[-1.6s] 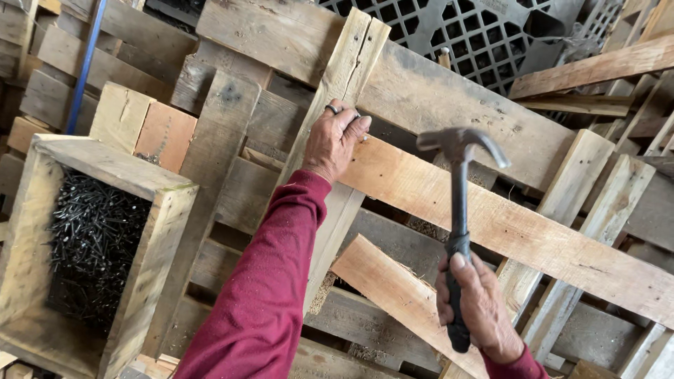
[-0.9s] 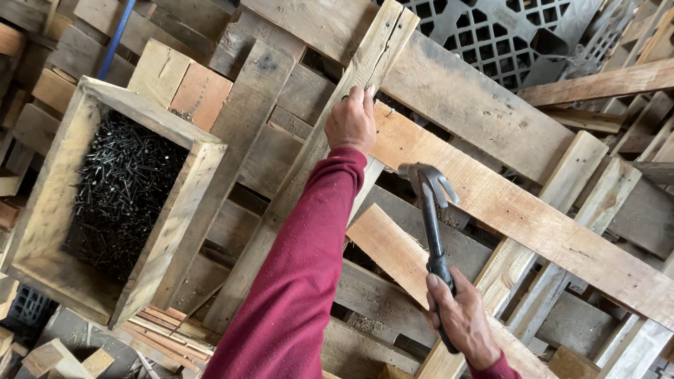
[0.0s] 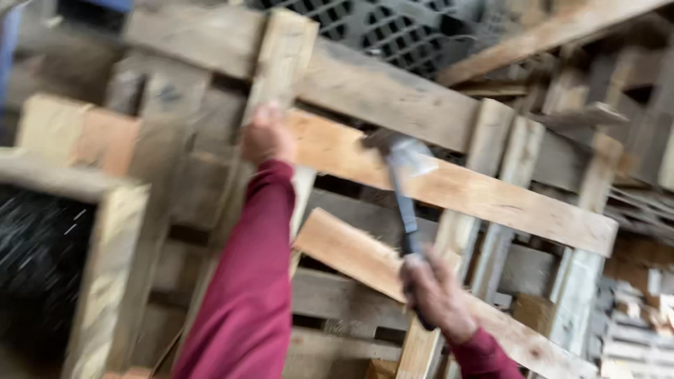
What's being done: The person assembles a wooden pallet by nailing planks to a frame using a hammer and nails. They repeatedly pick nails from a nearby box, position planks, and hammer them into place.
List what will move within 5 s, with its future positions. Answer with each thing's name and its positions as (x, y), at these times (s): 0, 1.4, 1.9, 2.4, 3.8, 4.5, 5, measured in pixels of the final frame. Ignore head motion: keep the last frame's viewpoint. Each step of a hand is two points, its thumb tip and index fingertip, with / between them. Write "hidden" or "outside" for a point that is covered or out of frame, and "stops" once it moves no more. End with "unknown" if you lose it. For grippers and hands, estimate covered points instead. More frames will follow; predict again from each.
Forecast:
claw hammer with black grip: (406, 216) hidden (366, 157) (526, 222) (562, 246) (440, 242) (486, 297)
left hand: (274, 102)/(274, 113) (263, 98)/(268, 107) (257, 92)/(264, 104) (252, 194)/(252, 202) (212, 266)/(217, 260) (411, 151)/(403, 151) (410, 155)/(405, 156)
right hand: (417, 256)/(405, 258) (483, 178)/(453, 172) (372, 188)/(373, 198) (525, 244)/(508, 253) (539, 275)/(535, 283) (473, 277)/(492, 276) (527, 336)/(538, 325)

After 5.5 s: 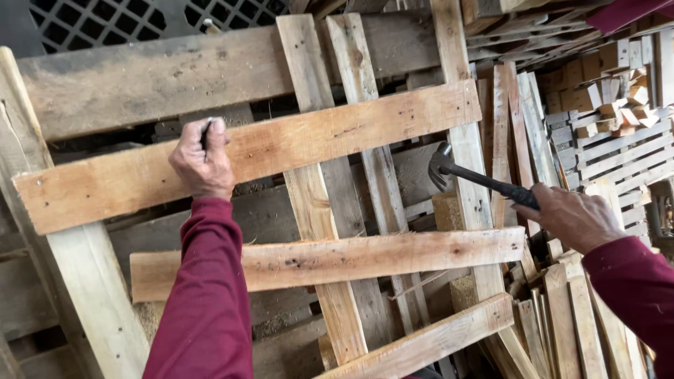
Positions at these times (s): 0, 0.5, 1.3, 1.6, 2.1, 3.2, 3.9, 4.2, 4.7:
claw hammer with black grip: (490, 184) (372, 186) (368, 178) (368, 180) (369, 194) (368, 209) (357, 231) (522, 204) (438, 189)
handful of dark nails: (205, 135) (246, 127) (272, 125) (271, 125) (296, 147) hidden hidden hidden hidden
left hand: (220, 121)/(218, 124) (263, 119)/(259, 112) (282, 116)/(278, 115) (282, 118)/(280, 118) (309, 144)/(305, 139) (277, 117)/(270, 109) (283, 99)/(270, 79) (228, 73)/(218, 60) (220, 67)/(216, 62)
right hand: (513, 214)/(530, 210) (385, 226)/(385, 219) (372, 208)/(375, 218) (369, 217)/(371, 221) (367, 226)/(370, 232) (370, 234)/(370, 242) (369, 257)/(370, 265) (532, 227)/(497, 212) (513, 212)/(485, 208)

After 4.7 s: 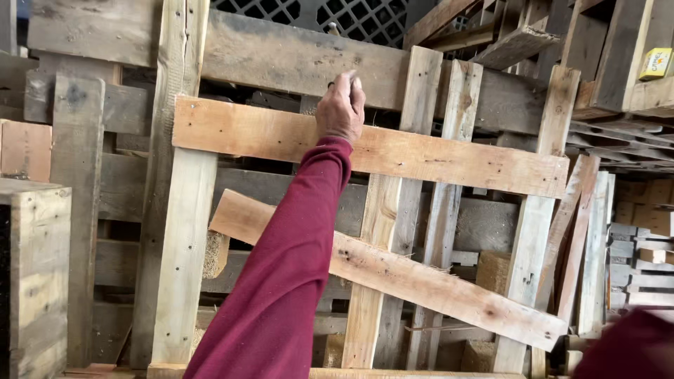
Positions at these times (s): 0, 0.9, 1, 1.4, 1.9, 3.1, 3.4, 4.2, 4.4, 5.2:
claw hammer with black grip: (516, 256) (433, 215) (447, 224) (438, 213) (524, 206) (617, 259) (448, 191) (285, 156) (281, 160) (292, 172)
handful of dark nails: hidden (353, 123) (363, 136) (382, 142) hidden (318, 108) (321, 103) (237, 200) (236, 213) (197, 163)
left hand: (356, 80)/(353, 74) (371, 116)/(366, 117) (377, 130)/(374, 125) (390, 145)/(388, 138) (379, 133)/(380, 117) (321, 97)/(318, 94) (321, 92)/(324, 94) (223, 185)/(235, 175) (226, 193)/(236, 186) (216, 180)/(223, 177)
right hand: (599, 306)/(567, 292) (434, 256)/(432, 261) (438, 264)/(437, 262) (434, 248)/(429, 256) (501, 246)/(479, 236) (507, 244)/(489, 244) (449, 233)/(446, 248) (298, 193)/(311, 202) (290, 196)/(308, 208) (301, 209)/(313, 209)

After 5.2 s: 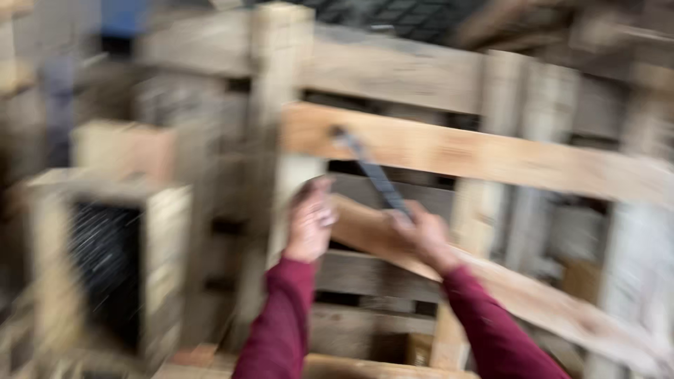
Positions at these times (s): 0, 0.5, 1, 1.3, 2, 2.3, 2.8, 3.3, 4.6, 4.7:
claw hammer with black grip: (379, 179) (379, 177) (389, 181) (369, 174) (501, 158) (360, 174) (360, 170) (365, 167) (513, 169) (389, 162)
handful of dark nails: (302, 171) (280, 139) (311, 135) (315, 134) hidden hidden hidden (272, 132) (260, 137) (256, 138)
left hand: (318, 187)/(322, 184) (289, 131)/(289, 130) (315, 136)/(314, 128) (316, 131)/(315, 126) (256, 129)/(261, 133) (254, 135)/(254, 130) (263, 129)/(264, 130) (280, 120)/(268, 113) (260, 131)/(253, 123) (259, 132)/(253, 125)
right hand: (390, 215)/(397, 215) (389, 213)/(396, 223) (392, 224)/(389, 228) (386, 209)/(387, 219) (462, 183)/(436, 190) (392, 194)/(387, 206) (396, 192)/(397, 200) (388, 191)/(395, 197) (420, 180)/(401, 177) (374, 168)/(379, 181)

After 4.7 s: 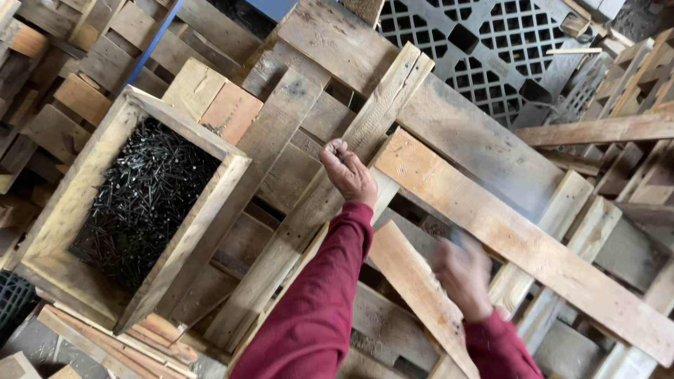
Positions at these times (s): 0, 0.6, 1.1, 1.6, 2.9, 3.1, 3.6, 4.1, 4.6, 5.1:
claw hammer with black grip: (469, 237) (460, 197) (448, 203) (447, 200) (357, 301) (378, 315) outside outside outside outside
handful of dark nails: (338, 154) hidden hidden hidden (117, 221) (232, 228) (542, 353) (616, 332) (613, 341) (622, 303)
left hand: (343, 150)/(341, 142) (344, 152)/(342, 144) (343, 142)/(343, 135) (230, 182)/(229, 180) (106, 202)/(110, 196) (225, 218)/(233, 211) (553, 357)/(552, 354) (624, 343)/(620, 335) (614, 346)/(623, 347) (636, 309)/(629, 303)
right hand: (455, 236)/(448, 248) (476, 228)/(462, 234) (456, 227)/(450, 240) (444, 240)/(437, 254) (362, 332)/(366, 341) (384, 354)/(379, 356) outside outside outside outside

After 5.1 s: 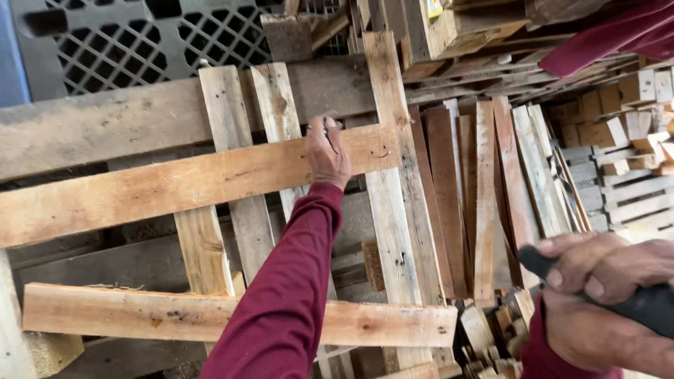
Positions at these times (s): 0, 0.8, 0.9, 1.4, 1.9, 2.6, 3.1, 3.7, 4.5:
claw hammer with black grip: (621, 295) (462, 189) (618, 237) (465, 204) (456, 201) (413, 193) (418, 195) (420, 189) (266, 154)
handful of dark nails: (329, 126) (329, 128) (326, 127) (351, 137) (363, 143) (307, 133) (307, 134) (306, 125) (291, 348)
left hand: (337, 123)/(338, 119) (331, 123)/(331, 126) (335, 121)/(333, 124) (361, 127)/(357, 123) (372, 143)/(370, 139) (315, 131)/(309, 121) (313, 134)/(308, 124) (308, 121)/(308, 113) (277, 335)/(285, 333)
right hand: (615, 319)/(557, 277) (471, 243)/(460, 244) (559, 256)/(531, 235) (449, 247)/(445, 253) (438, 244)/(428, 241) (439, 217)/(433, 227) (433, 213)/(430, 227) (427, 224)/(425, 232) (304, 165)/(304, 142)

